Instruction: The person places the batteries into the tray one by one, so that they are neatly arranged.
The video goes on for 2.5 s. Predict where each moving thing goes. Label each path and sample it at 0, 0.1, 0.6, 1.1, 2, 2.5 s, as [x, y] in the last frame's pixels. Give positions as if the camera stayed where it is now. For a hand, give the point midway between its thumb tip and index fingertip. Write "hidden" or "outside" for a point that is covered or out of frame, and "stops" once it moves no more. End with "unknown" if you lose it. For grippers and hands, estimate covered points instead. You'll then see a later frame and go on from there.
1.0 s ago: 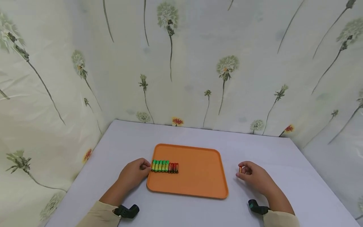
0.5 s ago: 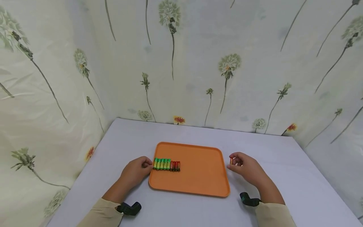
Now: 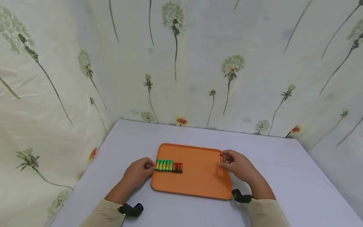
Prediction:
red battery: [222, 159] [219, 158] [201, 157] [189, 160] [183, 166] [182, 167]
right hand: [225, 158] [222, 158] [205, 156] [193, 161] [187, 166] [187, 167]

